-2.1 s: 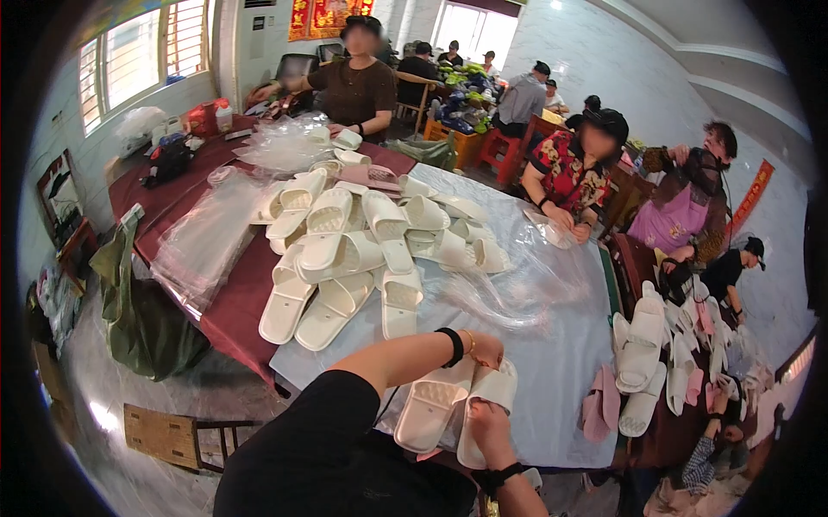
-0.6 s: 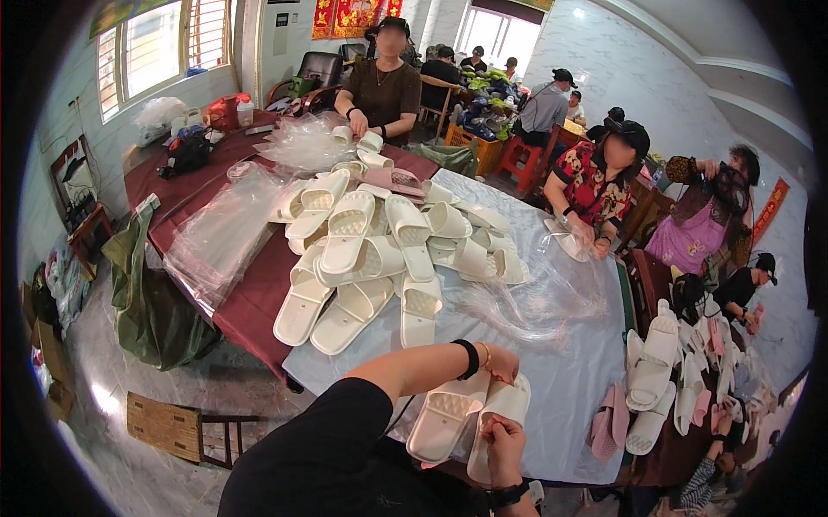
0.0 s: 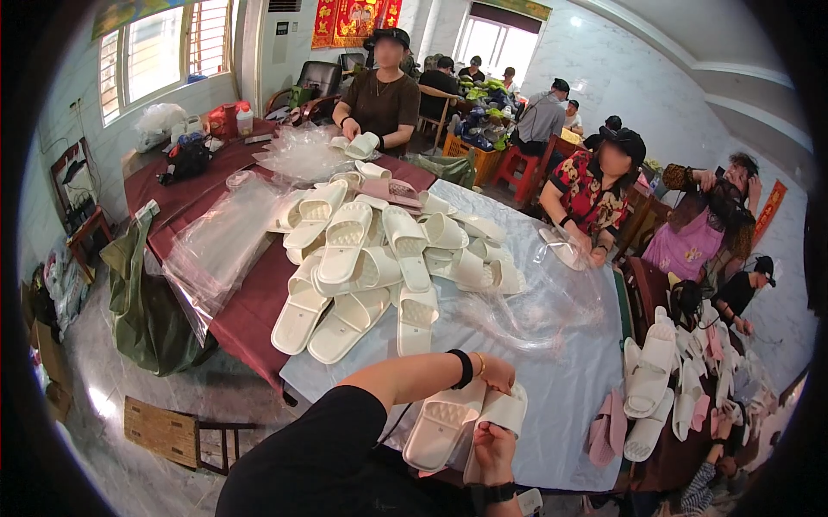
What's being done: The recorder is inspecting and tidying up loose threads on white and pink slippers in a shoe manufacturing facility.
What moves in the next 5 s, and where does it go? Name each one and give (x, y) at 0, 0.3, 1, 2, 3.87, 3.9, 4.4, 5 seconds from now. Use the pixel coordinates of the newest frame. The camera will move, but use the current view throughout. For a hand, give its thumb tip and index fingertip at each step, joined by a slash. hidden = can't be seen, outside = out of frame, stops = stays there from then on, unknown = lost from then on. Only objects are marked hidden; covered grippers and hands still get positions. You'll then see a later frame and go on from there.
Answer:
white slipper: (499, 416) (501, 417) (501, 416) (503, 419) (499, 419) (498, 420) (503, 439) (493, 435)
left hand: (508, 397)/(499, 395) (512, 397)/(499, 395) (513, 403)/(497, 397) (515, 398)/(498, 399) (504, 398)/(490, 394) (503, 398)/(492, 394) (518, 392)/(511, 393) (518, 382)/(511, 383)
right hand: (489, 424)/(492, 414) (491, 426)/(496, 413) (503, 418)/(501, 415) (489, 432)/(501, 419) (496, 418)/(495, 408) (498, 419)/(497, 407) (508, 442)/(501, 435) (525, 411)/(528, 403)

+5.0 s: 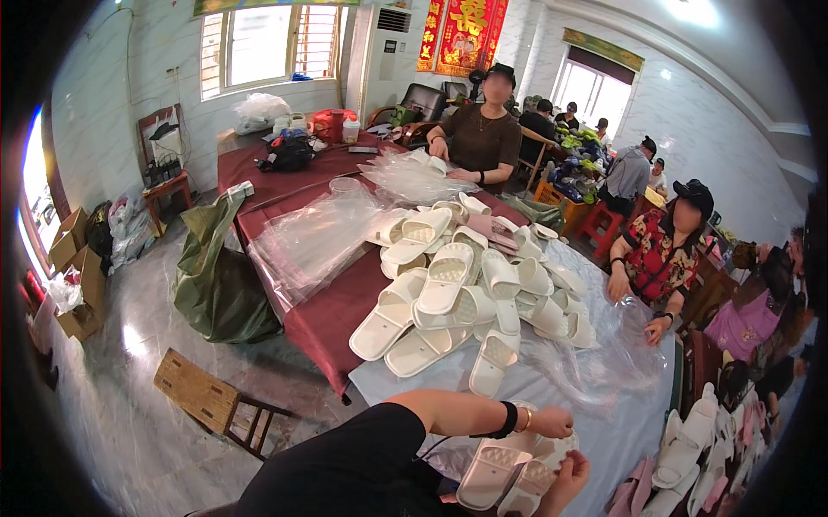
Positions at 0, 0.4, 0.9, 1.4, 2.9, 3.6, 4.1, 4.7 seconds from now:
left hand: (567, 432)/(559, 431) (567, 425)/(560, 428) (585, 433)/(579, 404) (584, 433)/(580, 403) (550, 430)/(549, 430) (551, 432)/(551, 431) (549, 433)/(549, 430) (542, 432)/(544, 428)
right hand: (566, 460)/(570, 454) (563, 431)/(565, 425) (561, 430)/(559, 428) (555, 430)/(554, 429) (557, 433)/(555, 430) (558, 435)/(557, 428) (559, 434)/(555, 432) (545, 435)/(545, 434)

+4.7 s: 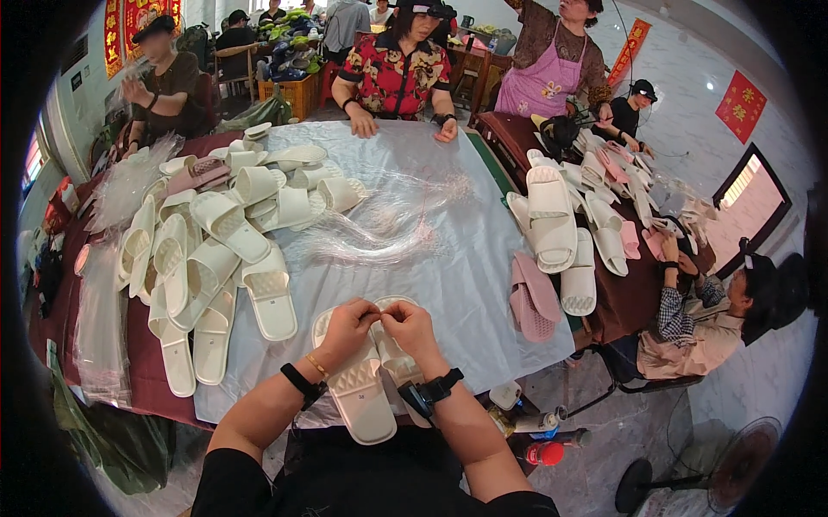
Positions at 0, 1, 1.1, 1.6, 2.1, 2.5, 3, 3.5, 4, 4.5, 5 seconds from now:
white slipper: (356, 384) (356, 384) (356, 384) (356, 384) (356, 384) (356, 384) (335, 358) (180, 156) (210, 222) stops
white slipper: (399, 364) (399, 364) (399, 364) (399, 364) (399, 364) (399, 364) (390, 331) (210, 180) hidden hidden hidden
pink slipper: (529, 302) (529, 302) (529, 302) (529, 302) (529, 302) (529, 302) (529, 302) (529, 302) (524, 293) (404, 299) (348, 306)
pink slipper: (537, 290) (537, 290) (537, 290) (537, 290) (537, 290) (537, 290) (537, 290) (537, 290) (539, 288) (447, 341) (422, 362)
left hand: (376, 317)/(375, 312) (390, 312)/(388, 309) (390, 314)/(388, 310) (387, 319)/(384, 318) (398, 318)/(390, 313) (397, 313)/(392, 309) (344, 290)/(341, 289) (147, 149)/(146, 143) (232, 239)/(233, 222) (336, 294)/(345, 297) (294, 271)/(311, 269)
right hand: (384, 315)/(385, 314) (397, 309)/(398, 310) (397, 310)/(397, 311) (388, 311)/(386, 312) (400, 307)/(402, 314) (400, 301)/(402, 309) (437, 322)/(434, 320) (459, 322)/(468, 307) (527, 321)/(536, 299) (456, 348)/(447, 332) (435, 367)/(422, 348)

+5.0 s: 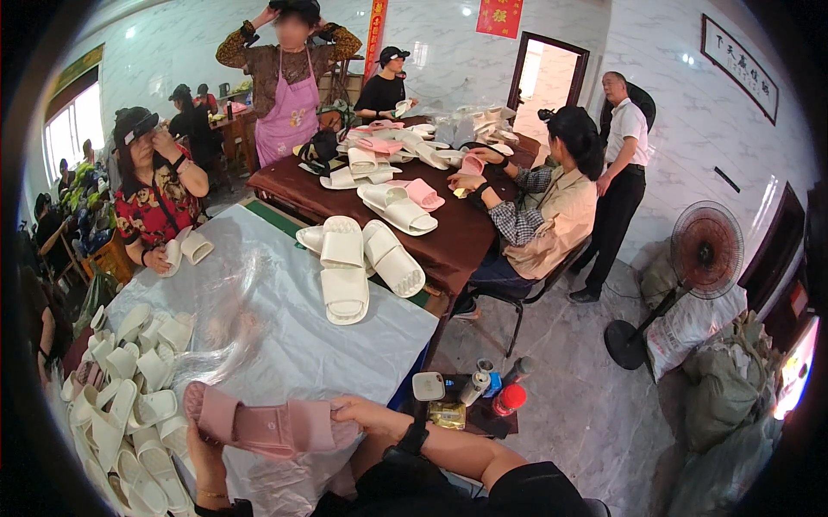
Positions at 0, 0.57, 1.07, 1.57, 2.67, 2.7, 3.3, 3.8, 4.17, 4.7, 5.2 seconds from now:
pink slipper: (237, 420) (264, 437) (272, 446) (277, 443) stops
thin clear plastic tie: hidden hidden hidden hidden hidden hidden (272, 330) (273, 339) (281, 393) (280, 441) (305, 461)
left hand: (187, 420)/(198, 409) (229, 407)/(228, 404) (270, 451)/(243, 428) (280, 458)/(256, 438) (246, 390)/(223, 364) (247, 389)/(224, 363) (249, 386)/(224, 365) (250, 391)/(231, 369) (262, 388)/(270, 378) (259, 445)/(274, 442) (275, 464)/(291, 466)
right hand: (332, 419)/(313, 411) (308, 359)/(304, 334) (298, 307)/(306, 277) (282, 199)/(276, 197) (256, 364)/(256, 363) (256, 364)/(256, 363) (276, 326)/(276, 324) (334, 291)/(335, 292) (310, 393)/(312, 392) (308, 444)/(295, 434) (336, 460)/(329, 458)

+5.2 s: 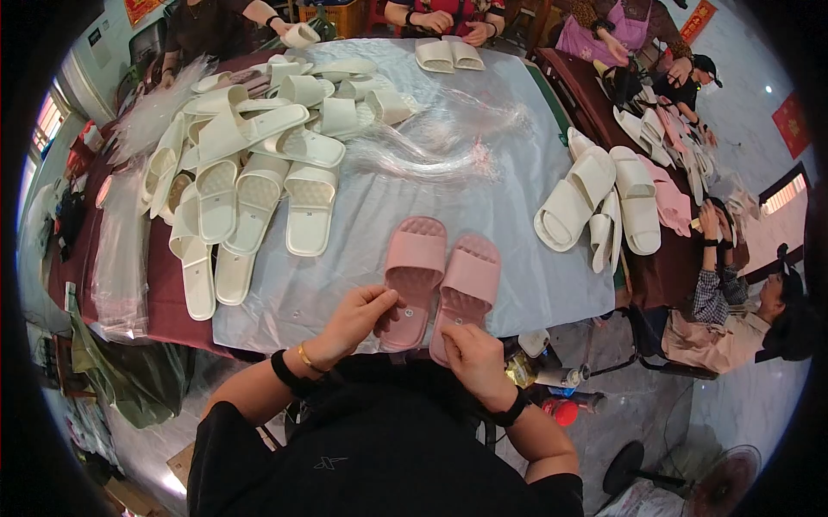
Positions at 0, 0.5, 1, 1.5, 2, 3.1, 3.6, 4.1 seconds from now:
thin clear plastic tie: (422, 314) (435, 343) (433, 323) (425, 299) (422, 304) (436, 285) (423, 252) (457, 248)
left hand: (393, 293)/(403, 306) (407, 353)/(389, 363) (412, 318)/(397, 328) (408, 287)/(397, 299) (405, 291)/(393, 300) (416, 289)/(414, 281) (402, 218)/(389, 228) (457, 231)/(462, 224)
right hand: (448, 338)/(447, 332) (458, 354)/(458, 348) (454, 350)/(457, 346) (442, 326)/(445, 324) (434, 335)/(440, 337) (444, 300)/(451, 304) stops

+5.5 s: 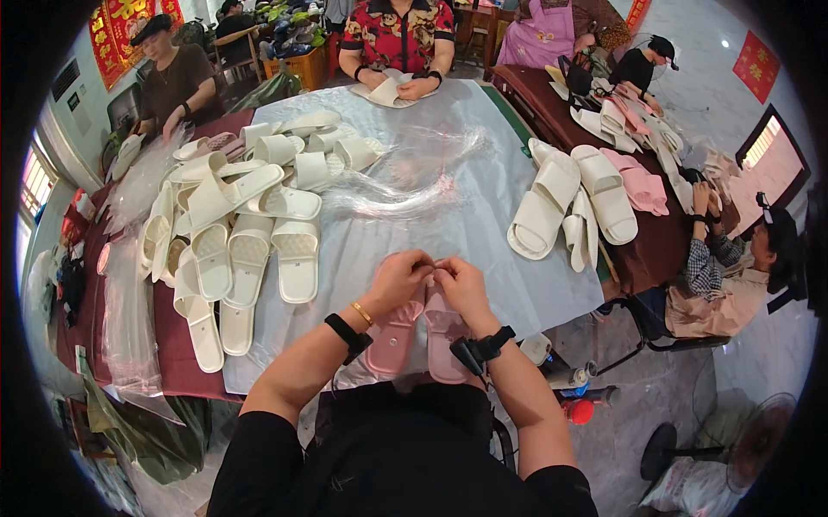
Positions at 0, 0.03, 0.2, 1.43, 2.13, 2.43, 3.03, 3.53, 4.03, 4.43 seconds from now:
pink slipper: (393, 330) (393, 330) (393, 330) (393, 330) (393, 330) (393, 330) (384, 331) (178, 189) (185, 195) (185, 195)
pink slipper: (446, 330) (446, 330) (446, 330) (446, 330) (446, 330) (446, 330) (432, 315) (206, 149) (186, 268) (186, 268)
thin clear plastic tie: (433, 268) (433, 268) (435, 265) (439, 269) (436, 271) (433, 276) (410, 278) hidden hidden hidden
left hand: (429, 268)/(428, 266) (429, 268)/(428, 266) (428, 265)/(427, 263) (433, 275)/(431, 272) (430, 276)/(428, 273) (430, 279)/(427, 275) (409, 256)/(410, 259) (163, 117)/(168, 108) (252, 249)/(250, 225) (277, 276)/(278, 258)
right hand: (440, 270)/(437, 269) (440, 269)/(437, 270) (446, 268)/(441, 267) (446, 270)/(446, 267) (442, 276)/(441, 273) (440, 279)/(439, 275) (500, 259)/(500, 254) (492, 269)/(491, 266) (568, 250)/(593, 239) (594, 259)/(604, 255)

